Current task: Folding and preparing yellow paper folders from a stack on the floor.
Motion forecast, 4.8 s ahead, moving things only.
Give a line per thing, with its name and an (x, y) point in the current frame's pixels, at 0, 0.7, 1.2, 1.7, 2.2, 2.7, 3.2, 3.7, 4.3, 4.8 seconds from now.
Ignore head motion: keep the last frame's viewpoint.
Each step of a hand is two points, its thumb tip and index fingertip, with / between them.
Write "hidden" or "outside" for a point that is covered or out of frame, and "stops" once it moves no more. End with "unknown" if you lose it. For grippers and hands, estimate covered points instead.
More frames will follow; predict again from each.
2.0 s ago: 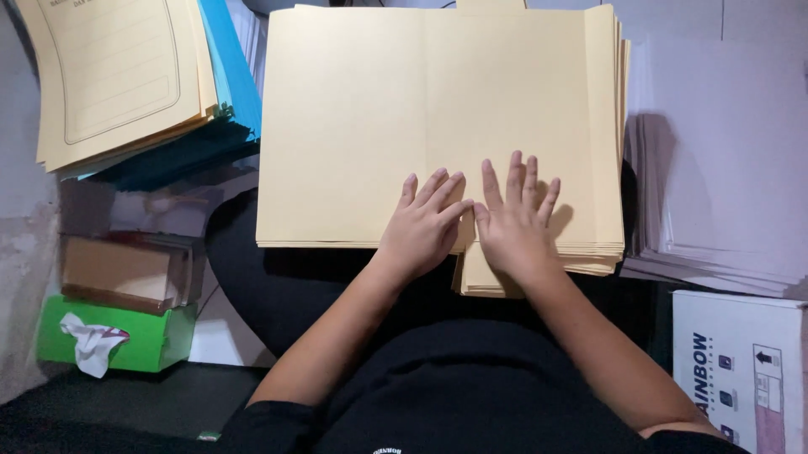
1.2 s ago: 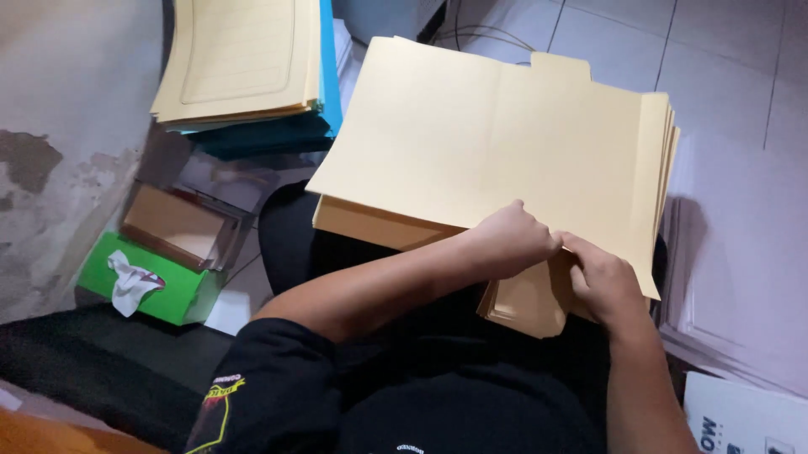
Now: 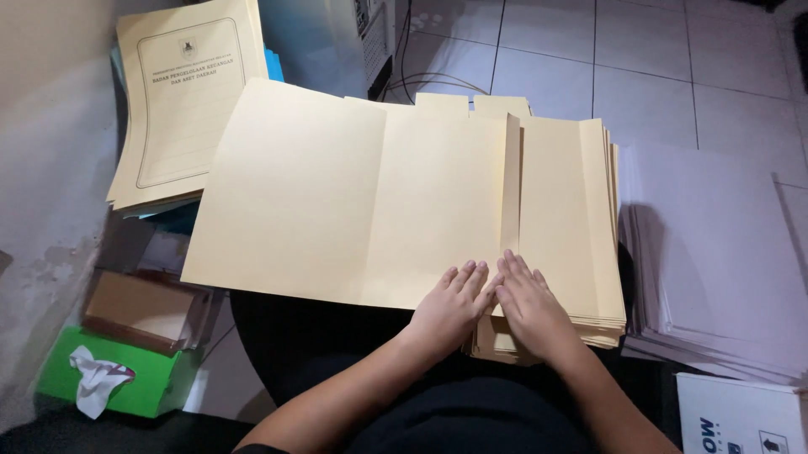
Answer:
yellow paper folder: (360, 199) (355, 191) (358, 195) (373, 197) (509, 232) (462, 205) (463, 204) (457, 212) (456, 212) (465, 204)
left hand: (475, 303)/(497, 276) (471, 306)/(501, 280) (474, 306)/(503, 279) (488, 296)/(523, 269) (413, 245)/(413, 231) (366, 179)/(337, 151) (423, 173)/(411, 146) (397, 181)/(355, 162) (387, 182)/(363, 159) (449, 186)/(440, 157)
right hand: (497, 289)/(499, 262) (500, 246)/(507, 210) (495, 150)/(508, 124) (611, 191)/(579, 174) (620, 221)/(640, 213) (541, 207)/(561, 184) (441, 184)/(440, 156) (523, 180)/(543, 153) (512, 174)/(532, 147) (453, 195)/(448, 160)

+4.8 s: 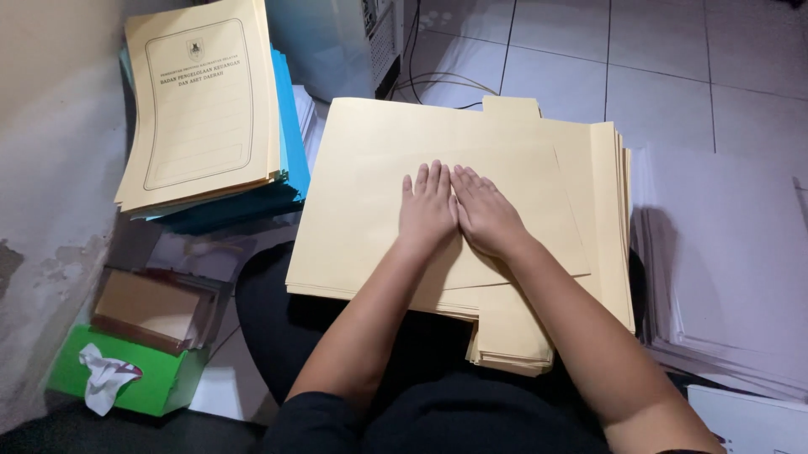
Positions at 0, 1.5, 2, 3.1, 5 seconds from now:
yellow paper folder: (470, 217) (457, 220) (460, 230) (461, 254) (207, 120)
left hand: (454, 199)/(446, 170) (383, 223)/(356, 196) (419, 220)/(402, 192) (426, 374)/(433, 293) (245, 212)/(204, 212)
right hand: (458, 207)/(453, 173) (533, 211)/(554, 184) (493, 230)/(514, 199) (556, 279)/(572, 254) unknown

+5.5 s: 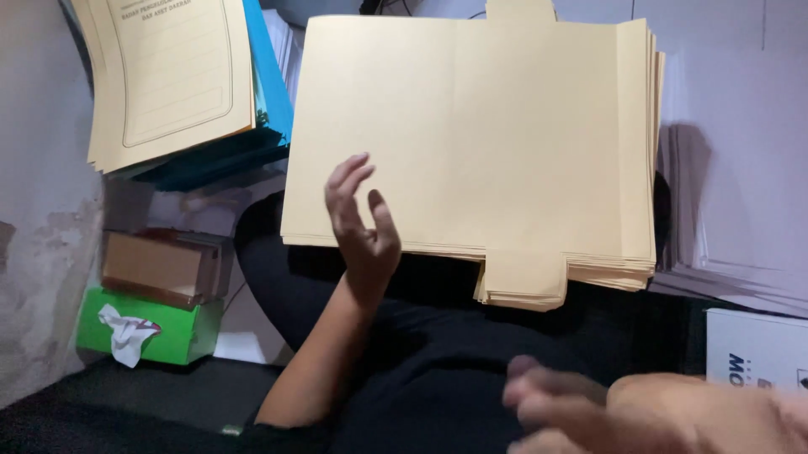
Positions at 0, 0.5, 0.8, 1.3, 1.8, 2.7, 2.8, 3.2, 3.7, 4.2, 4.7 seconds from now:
yellow paper folder: (467, 139) (461, 130) (465, 130) (461, 133) (461, 133) (465, 122) (431, 115) (367, 145) (338, 146) stops
left hand: (375, 193)/(367, 167) (473, 282)/(492, 220) (484, 242)/(483, 237) (479, 227)/(493, 209) (485, 233)/(489, 203) (511, 230)/(522, 217) (486, 229)/(498, 203) (419, 251)/(438, 215) (459, 259)/(479, 226) (458, 267)/(487, 228) (457, 275)/(486, 237)
right hand: (585, 390)/(543, 327) (523, 287)/(520, 227) (536, 248)/(533, 241) (495, 221)/(503, 179) (490, 219)/(502, 177) (519, 244)/(508, 229) (491, 241)/(485, 221) (535, 226)/(551, 187) (501, 248)/(494, 215) (484, 192)/(495, 152) (486, 112)/(500, 79)

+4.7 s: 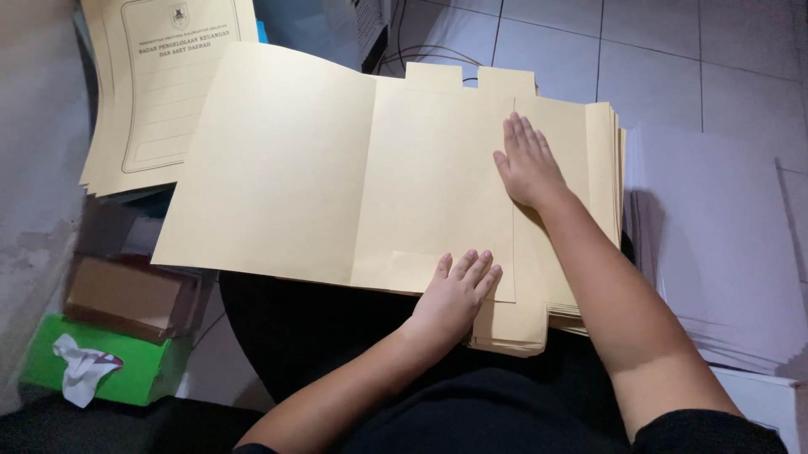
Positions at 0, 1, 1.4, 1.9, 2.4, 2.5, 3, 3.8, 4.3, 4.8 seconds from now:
yellow paper folder: (351, 177) (354, 147) (360, 151) (517, 194) (492, 179) (486, 188) (477, 190) stops
left hand: (468, 300)/(497, 265) (482, 285)/(498, 241) (480, 275)/(507, 240) (505, 291)/(550, 289) (378, 150)/(370, 126) (380, 158)/(363, 133) (468, 207)/(460, 178) (422, 158)/(388, 131) (415, 158)/(398, 131) (420, 157)/(391, 130)
right hand: (496, 152)/(508, 124) (509, 101)/(522, 68) (508, 189)/(516, 153) (651, 209)/(649, 184) (590, 180)/(607, 164) (582, 187)/(603, 166) (468, 199)/(470, 167) (552, 202)/(568, 169) (420, 159)/(425, 124) (552, 202)/(572, 171)

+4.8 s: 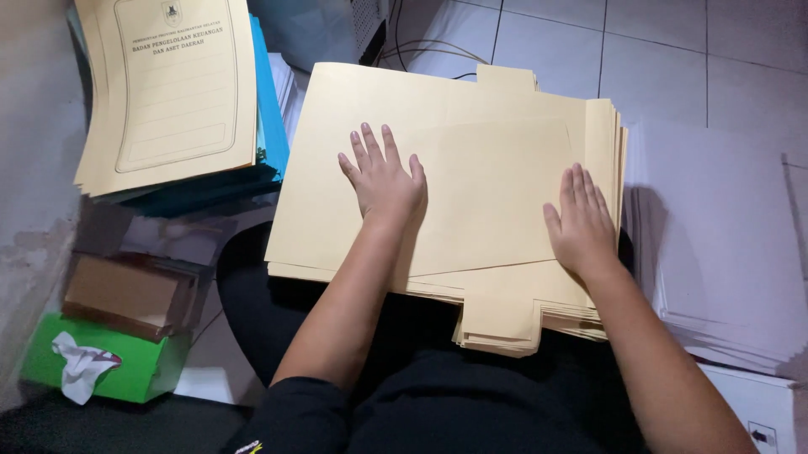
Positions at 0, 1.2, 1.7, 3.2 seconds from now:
left hand: (415, 159)/(387, 133) (391, 159)/(372, 130) (389, 159)/(367, 131) (393, 204)/(378, 169)
right hand: (546, 204)/(567, 173) (421, 124)/(448, 94) (556, 108)/(600, 91) (547, 228)/(577, 202)

